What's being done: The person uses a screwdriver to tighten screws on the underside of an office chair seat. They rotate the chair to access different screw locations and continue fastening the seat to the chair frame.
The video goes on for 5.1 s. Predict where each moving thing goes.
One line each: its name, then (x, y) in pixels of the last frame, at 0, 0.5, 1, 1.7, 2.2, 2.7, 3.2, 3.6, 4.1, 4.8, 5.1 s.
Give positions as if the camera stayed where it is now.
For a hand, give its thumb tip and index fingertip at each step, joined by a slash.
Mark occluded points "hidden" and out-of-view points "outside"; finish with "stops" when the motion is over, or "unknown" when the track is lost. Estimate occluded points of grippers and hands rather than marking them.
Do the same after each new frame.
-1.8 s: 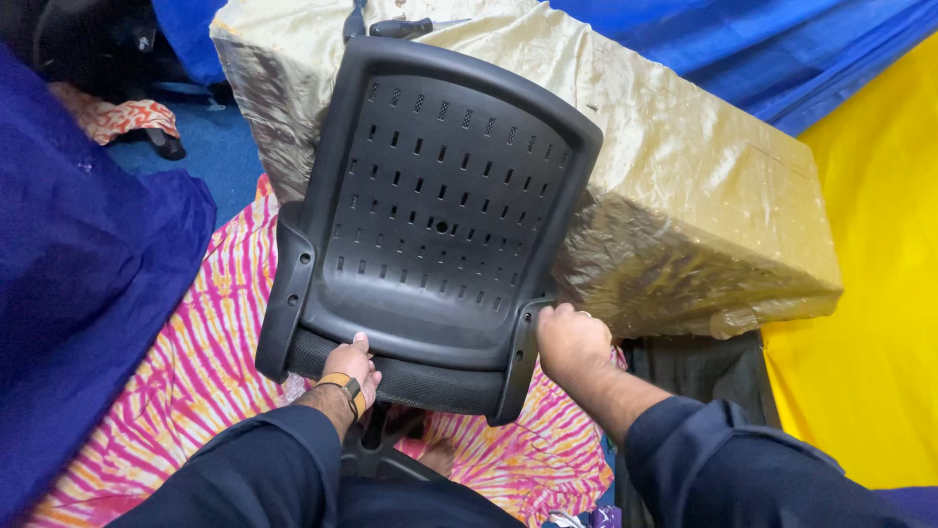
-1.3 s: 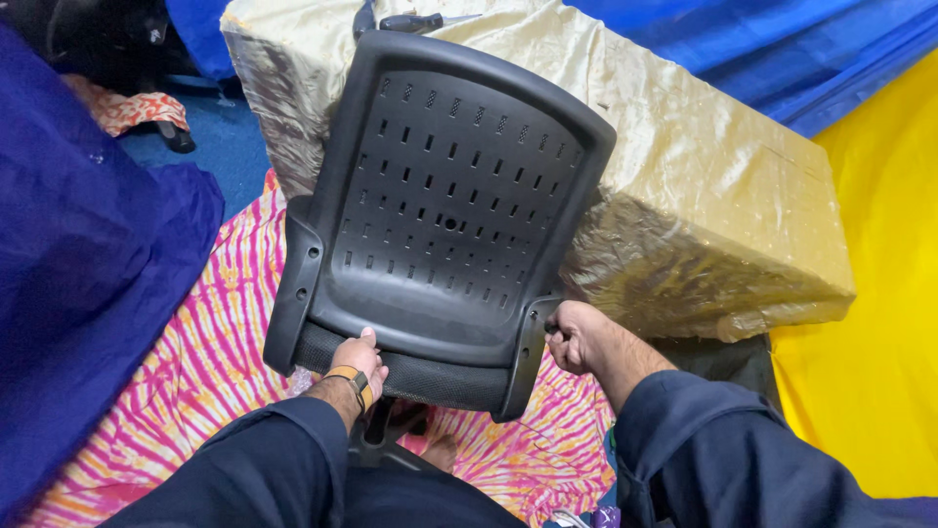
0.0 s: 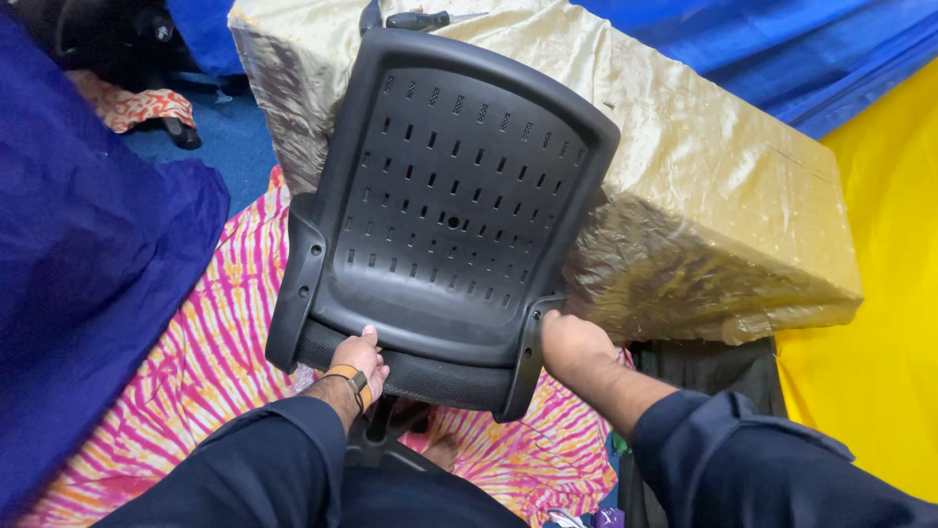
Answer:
black-handled screwdriver: (553, 326) (567, 334) (561, 334) (562, 328) (563, 333) (558, 333) (562, 327) (560, 331) (563, 329) (572, 326) (564, 330)
right hand: (556, 336)/(557, 330) (568, 327)/(568, 329) (574, 353)/(577, 349) (572, 359)/(574, 344) (558, 336)/(560, 339) (570, 362)/(574, 352) (561, 321)/(562, 326) (569, 354)/(576, 348) (565, 336)/(566, 344) (570, 320)/(569, 325) (579, 345)/(578, 330)

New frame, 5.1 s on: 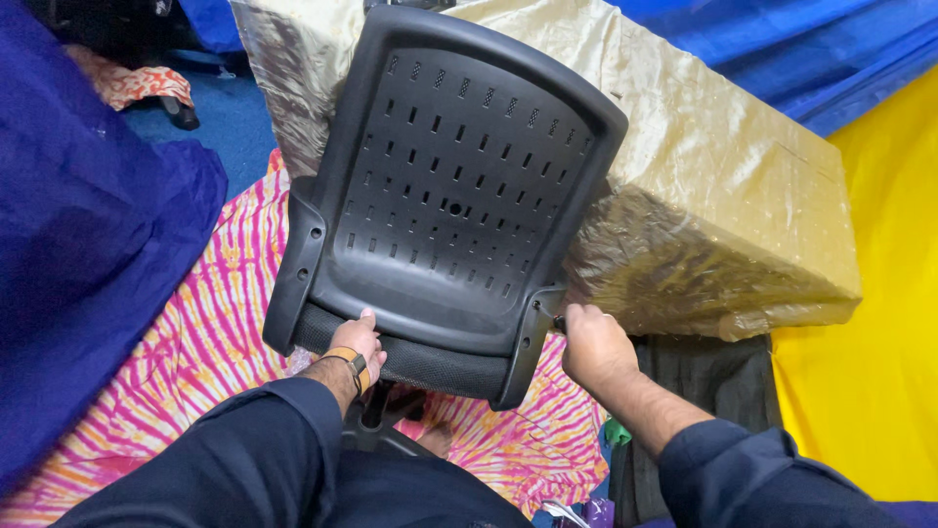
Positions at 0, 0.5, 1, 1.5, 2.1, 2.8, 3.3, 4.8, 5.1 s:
right hand: (575, 338)/(575, 323) (566, 325)/(566, 339) (559, 341)/(559, 338) (554, 313)/(561, 314) (559, 319)/(562, 318) (568, 336)/(570, 331) (563, 322)/(564, 319) (559, 322)/(573, 333) (582, 319)/(577, 329)

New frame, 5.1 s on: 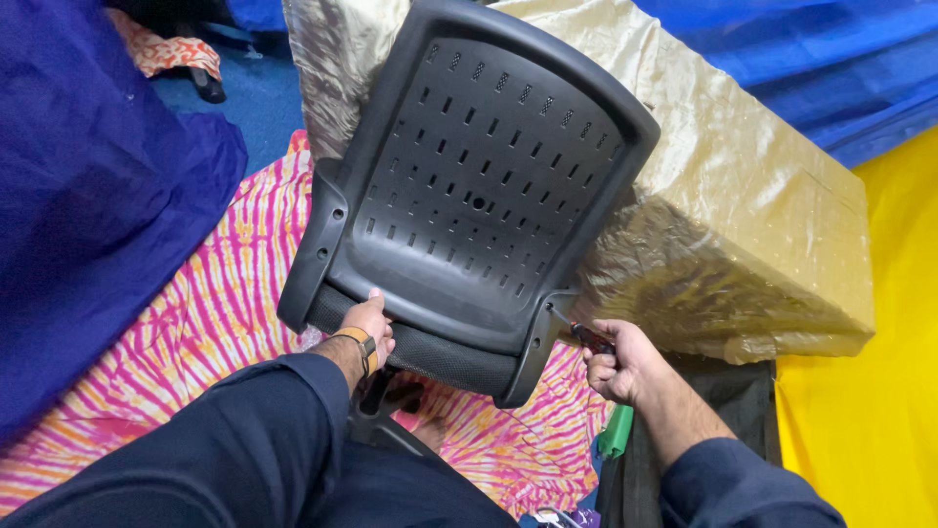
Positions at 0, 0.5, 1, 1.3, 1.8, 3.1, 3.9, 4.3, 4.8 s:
black-handled screwdriver: (589, 337) (564, 331) (567, 330) (563, 328) (567, 334) (565, 323) (570, 326) (575, 329) (567, 324)
right hand: (597, 327)/(592, 337) (577, 347)/(585, 353) (573, 329)/(576, 338) (574, 340)/(581, 344) (580, 332)/(574, 334) (577, 337)/(583, 333) (585, 338)/(588, 334) (576, 326)/(571, 333) (580, 333)/(582, 326)

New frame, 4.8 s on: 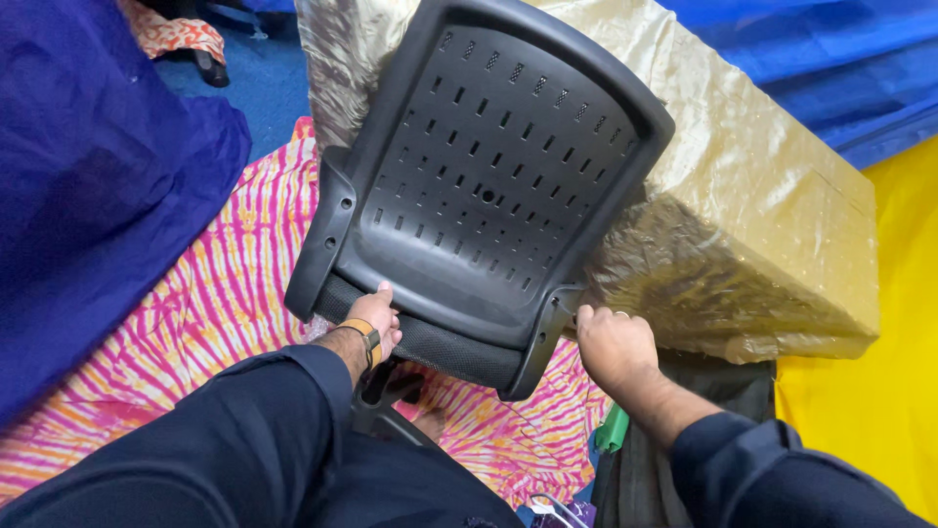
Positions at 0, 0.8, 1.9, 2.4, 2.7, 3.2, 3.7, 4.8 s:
black-handled screwdriver: (577, 318) (583, 320) (581, 328) (589, 316) (578, 322) (582, 330) (593, 323) (599, 324)
right hand: (590, 327)/(593, 321) (598, 328)/(604, 323) (587, 335)/(594, 333) (594, 322)/(603, 313) (580, 325)/(592, 339) (586, 339)/(594, 322) (602, 320)/(595, 326) (612, 313)/(599, 323)

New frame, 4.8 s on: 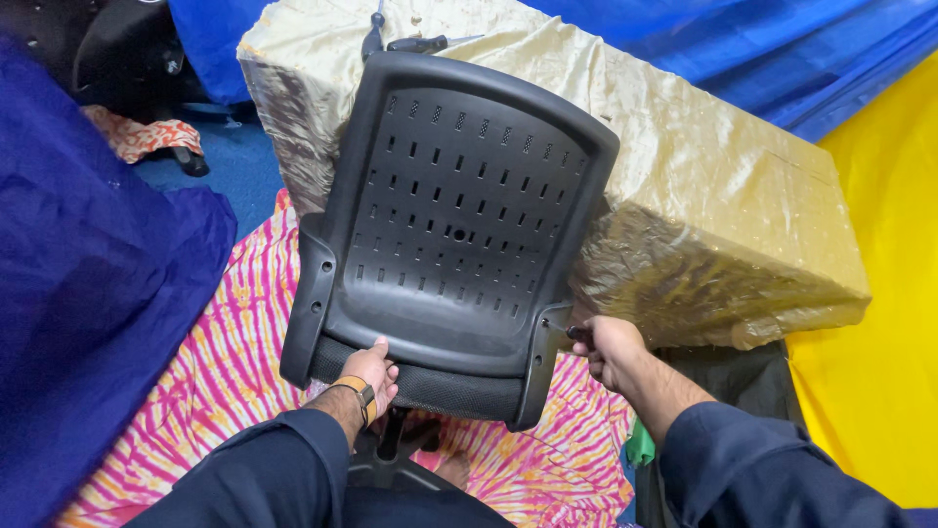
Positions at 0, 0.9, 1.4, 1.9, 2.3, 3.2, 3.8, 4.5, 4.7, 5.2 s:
right hand: (588, 322)/(578, 334) (572, 331)/(570, 338) (571, 339)/(583, 337) (575, 355)/(576, 345) (572, 324)/(572, 334) (576, 331)/(577, 333) (571, 329)/(577, 328) (574, 356)/(572, 346) (563, 334)/(569, 329) (567, 358)/(578, 348)

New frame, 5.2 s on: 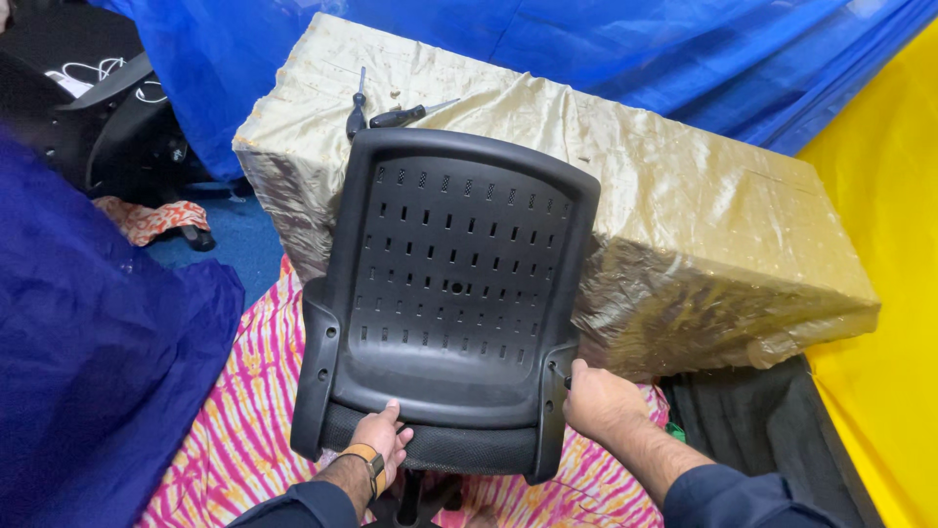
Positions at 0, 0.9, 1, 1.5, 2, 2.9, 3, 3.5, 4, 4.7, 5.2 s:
right hand: (575, 397)/(585, 384) (592, 380)/(592, 375) (587, 386)/(591, 390) (586, 386)/(583, 375) (578, 369)/(584, 366) (588, 374)/(603, 366) (591, 385)/(593, 363) (582, 373)/(585, 384) (598, 398)/(593, 385) (588, 386)/(589, 374) (583, 371)/(581, 381)

